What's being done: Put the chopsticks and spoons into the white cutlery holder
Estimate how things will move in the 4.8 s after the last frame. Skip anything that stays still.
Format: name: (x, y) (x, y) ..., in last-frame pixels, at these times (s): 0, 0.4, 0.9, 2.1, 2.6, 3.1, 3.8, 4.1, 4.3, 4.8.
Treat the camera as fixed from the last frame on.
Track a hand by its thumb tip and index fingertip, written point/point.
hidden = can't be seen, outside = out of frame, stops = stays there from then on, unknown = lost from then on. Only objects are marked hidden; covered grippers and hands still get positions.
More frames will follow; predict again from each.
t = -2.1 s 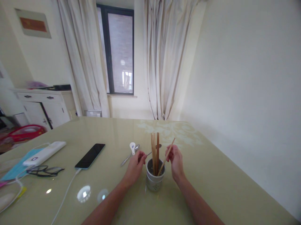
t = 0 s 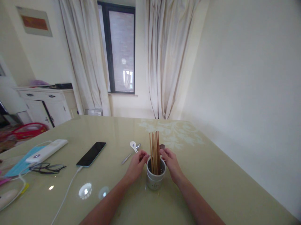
single wooden chopstick: (151, 153) (151, 153) (151, 153) (170, 166) (160, 154) hidden hidden hidden hidden hidden
long thin metal spoon: (160, 148) (180, 147) (170, 154) (160, 153) stops
metal spoon: (131, 154) (137, 148) (139, 153) (146, 146) (141, 143) (147, 152) (164, 156) (158, 160) stops
white ceramic spoon: (134, 146) (134, 146) (134, 146) (134, 146) (134, 146) (134, 146) (134, 146) (134, 146) (133, 145) (146, 150)
left hand: (149, 154)/(147, 159) (135, 151)/(135, 152) (135, 156)/(134, 160) (142, 155)/(142, 156) (138, 151)/(138, 154) (144, 158)/(144, 160) (154, 154)/(154, 156) (146, 149)/(150, 152) (141, 152)/(140, 150) (142, 154)/(143, 156)
right hand: (160, 149)/(158, 152) (189, 141)/(186, 144) (178, 144)/(175, 146) (186, 156)/(174, 147) (153, 145)/(152, 143) (155, 148)/(153, 145) (168, 147)/(167, 148) (168, 149)/(168, 150) (169, 145)/(166, 151) (159, 148)/(159, 154)

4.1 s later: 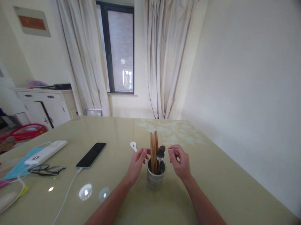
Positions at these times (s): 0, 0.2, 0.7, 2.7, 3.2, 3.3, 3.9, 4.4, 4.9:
white cutlery holder: (156, 176) (156, 176) (156, 176) hidden (157, 165) (157, 163) (183, 147) (185, 147) (186, 148)
white ceramic spoon: (134, 146) (133, 145) (146, 150) (161, 163) (190, 143) stops
left hand: (147, 149)/(150, 153) (141, 152)/(140, 150) (142, 154)/(144, 156) unknown
right hand: (169, 149)/(168, 150) (169, 145)/(167, 151) (160, 148)/(160, 155) (166, 156)/(164, 149) (158, 168)/(159, 150) (153, 168)/(156, 151) (178, 146)/(185, 142) (182, 144)/(193, 141) (153, 159)/(155, 150)

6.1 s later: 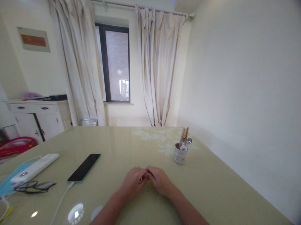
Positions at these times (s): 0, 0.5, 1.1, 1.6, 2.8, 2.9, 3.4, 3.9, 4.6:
white cutlery holder: (180, 154) (180, 154) (180, 154) (176, 154) (146, 182) stops
single wooden chopstick: hidden hidden hidden hidden (141, 158) (141, 158) (137, 156) (120, 157) (127, 160)
left hand: (147, 176)/(147, 180) (147, 177)/(147, 180) (148, 176)/(146, 180) (148, 175)/(147, 179) (143, 160)/(143, 161) (142, 161)/(143, 162) (138, 158)/(138, 159) (116, 147)/(117, 148) (131, 151)/(132, 154)
right hand: (145, 174)/(145, 178) (145, 173)/(146, 179) (180, 148)/(192, 146) (170, 154)/(178, 152) (144, 203)/(141, 166) (144, 202)/(141, 166) (146, 198)/(143, 168) (152, 185)/(146, 167) (154, 174)/(148, 163)

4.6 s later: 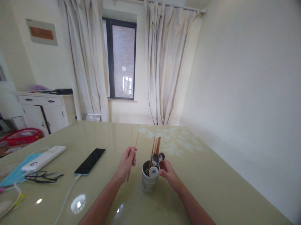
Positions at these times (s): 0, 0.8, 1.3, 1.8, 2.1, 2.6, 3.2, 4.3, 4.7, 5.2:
bunch of wooden chopsticks: (154, 154) (158, 155) (164, 155) (167, 151) (168, 145) (162, 135) (146, 146) (135, 157) (138, 155) (142, 157)
single wooden chopstick: (133, 156) (152, 143) (152, 142) (148, 137) (145, 134) (141, 124) (128, 138) hidden hidden hidden
left hand: (137, 148)/(137, 151) (157, 150)/(156, 154) (157, 148)/(156, 151) (155, 141)/(154, 145) (153, 133)/(153, 137) (146, 117)/(146, 122) (136, 138)/(135, 138) (126, 159)/(126, 157) stops
right hand: (160, 172)/(153, 161) (151, 185)/(147, 161) (151, 182)/(147, 159) (151, 178)/(147, 160) stops

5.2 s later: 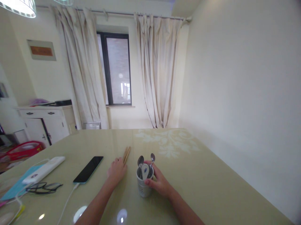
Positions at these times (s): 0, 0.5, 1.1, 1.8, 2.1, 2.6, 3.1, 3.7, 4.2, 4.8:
long thin metal spoon: (151, 162) (151, 162) (151, 162) (151, 161) (140, 153) (109, 172) (109, 174) stops
metal spoon: (141, 164) (142, 163) (110, 165) (111, 164) (111, 164) (111, 164) (111, 164) (111, 164) (111, 164) hidden
white ceramic spoon: (145, 171) (145, 171) (145, 171) (145, 171) (145, 171) (145, 171) (145, 171) (117, 148) (110, 166) (112, 163)
left hand: (124, 164)/(123, 163) (140, 159)/(140, 160) (120, 151)/(116, 155) (150, 154)/(151, 155) (135, 137)/(136, 139) (123, 155)/(118, 158) (139, 155)/(140, 158) (122, 142)/(120, 143) (112, 157)/(112, 158) (111, 168)/(113, 165)
right hand: (145, 183)/(144, 164) (145, 183)/(144, 164) (145, 183)/(144, 164) (146, 182)/(144, 163) (145, 184)/(143, 164) (145, 182)/(144, 164) (145, 183)/(143, 163) (145, 182)/(144, 164) (145, 183)/(144, 164) (139, 184)/(145, 163)

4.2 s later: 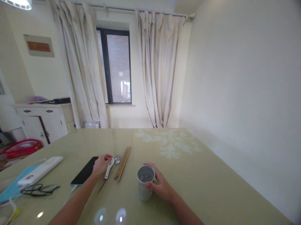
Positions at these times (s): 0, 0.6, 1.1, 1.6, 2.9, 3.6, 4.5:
white cutlery holder: (146, 184) (143, 181) (144, 182) (145, 182) (146, 167) (151, 170) (151, 171)
bunch of wooden chopsticks: (123, 163) (123, 163) (126, 157) (124, 157) (137, 160) (142, 165) (143, 162)
long thin metal spoon: (108, 176) (108, 176) (123, 155) (124, 155) (134, 157) (141, 160) (141, 159)
white ceramic spoon: (110, 166) (110, 165) (116, 159) (120, 160) (130, 158) (138, 160) (137, 160)
left hand: (111, 157)/(111, 158) (110, 168)/(112, 164) (122, 162)/(119, 160) (128, 169)/(123, 164) (135, 168)/(133, 163) (140, 173)/(140, 165) (139, 165)/(139, 169)
right hand: (146, 185)/(145, 165) (139, 186)/(146, 164) (140, 188)/(145, 169) (140, 192)/(146, 172) (142, 173)/(149, 162) (149, 181)/(148, 161) (160, 163)/(152, 156)

